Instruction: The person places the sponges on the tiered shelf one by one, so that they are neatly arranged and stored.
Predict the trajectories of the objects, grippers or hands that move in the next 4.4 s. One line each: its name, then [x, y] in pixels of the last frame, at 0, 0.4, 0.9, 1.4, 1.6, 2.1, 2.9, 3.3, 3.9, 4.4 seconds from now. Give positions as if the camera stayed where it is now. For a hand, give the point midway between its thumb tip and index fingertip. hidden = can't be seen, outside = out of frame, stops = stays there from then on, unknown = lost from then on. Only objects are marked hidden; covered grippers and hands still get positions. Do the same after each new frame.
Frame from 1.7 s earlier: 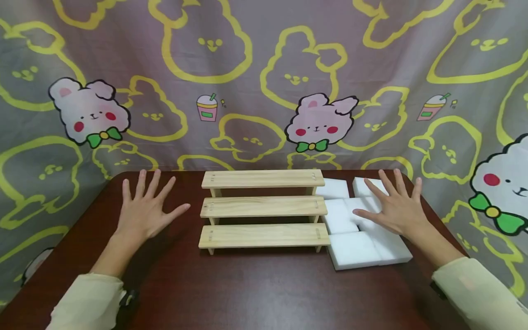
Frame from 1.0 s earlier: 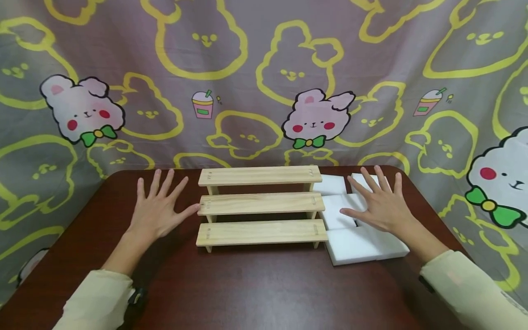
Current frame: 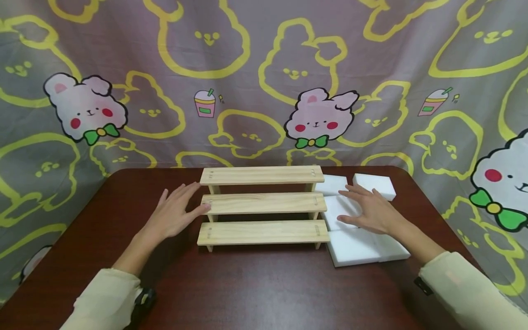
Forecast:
white rectangular sponge: [339, 213] [339, 213] [340, 213] [342, 213] [342, 213] [340, 218] [342, 214] [345, 207] [347, 192] [349, 184]
right hand: [338, 205] [338, 210] [338, 214] [341, 210] [339, 208] [345, 206] [348, 211] [351, 208] [356, 194] [360, 185]

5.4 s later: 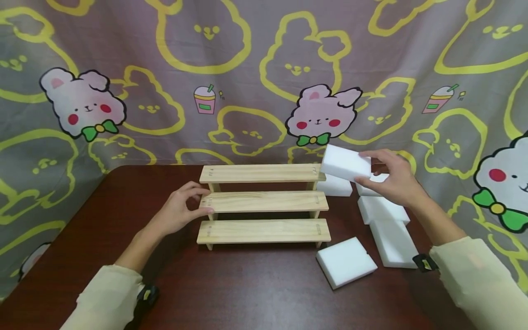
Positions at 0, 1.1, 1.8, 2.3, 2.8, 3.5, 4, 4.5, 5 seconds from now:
white rectangular sponge: [346, 164] [314, 168] [298, 168] [285, 168] [272, 167] [256, 166] [251, 167] [249, 165] [246, 164]
right hand: [359, 168] [325, 170] [309, 170] [296, 170] [284, 170] [269, 169] [263, 169] [260, 167] [257, 165]

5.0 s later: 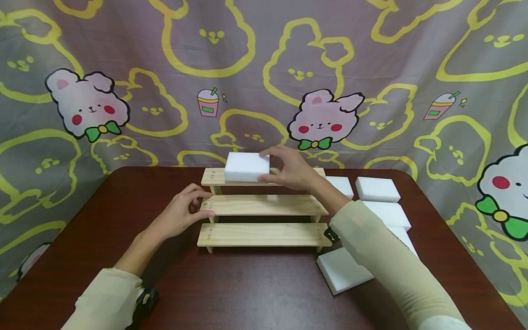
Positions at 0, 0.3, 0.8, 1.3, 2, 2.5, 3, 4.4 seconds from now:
right hand: [259, 168] [256, 169] [251, 168] [249, 169] [251, 170] [253, 170] [253, 169] [311, 166]

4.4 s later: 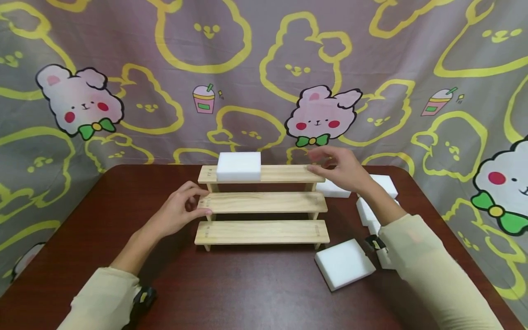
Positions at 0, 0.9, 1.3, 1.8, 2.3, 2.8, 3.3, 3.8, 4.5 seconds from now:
white rectangular sponge: [333, 189] [333, 189] [333, 189] [333, 185] [335, 192] [334, 193] [334, 185] [337, 175] [337, 167]
right hand: [308, 162] [336, 172] [338, 176] [337, 183] [337, 189] [338, 196] [338, 190] [342, 178] [343, 171]

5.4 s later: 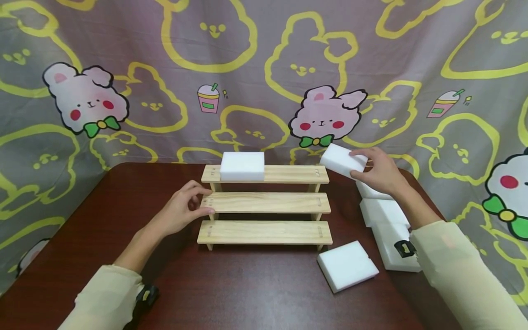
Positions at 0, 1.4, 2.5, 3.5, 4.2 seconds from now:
white rectangular sponge: [344, 161] [333, 157] [319, 161] [306, 162] [296, 165]
right hand: [351, 164] [341, 161] [326, 164] [314, 164] [303, 168]

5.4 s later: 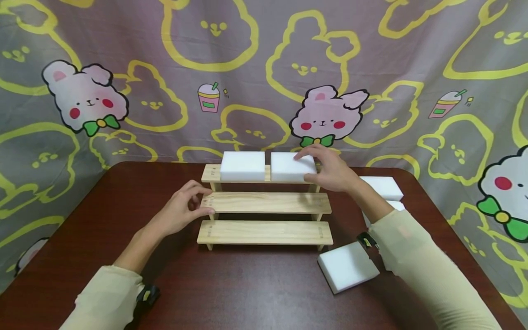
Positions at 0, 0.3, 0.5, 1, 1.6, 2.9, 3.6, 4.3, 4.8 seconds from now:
right hand: [301, 169] [300, 169] [300, 168] [300, 168] [301, 168] [336, 171] [346, 206] [347, 244] [348, 246]

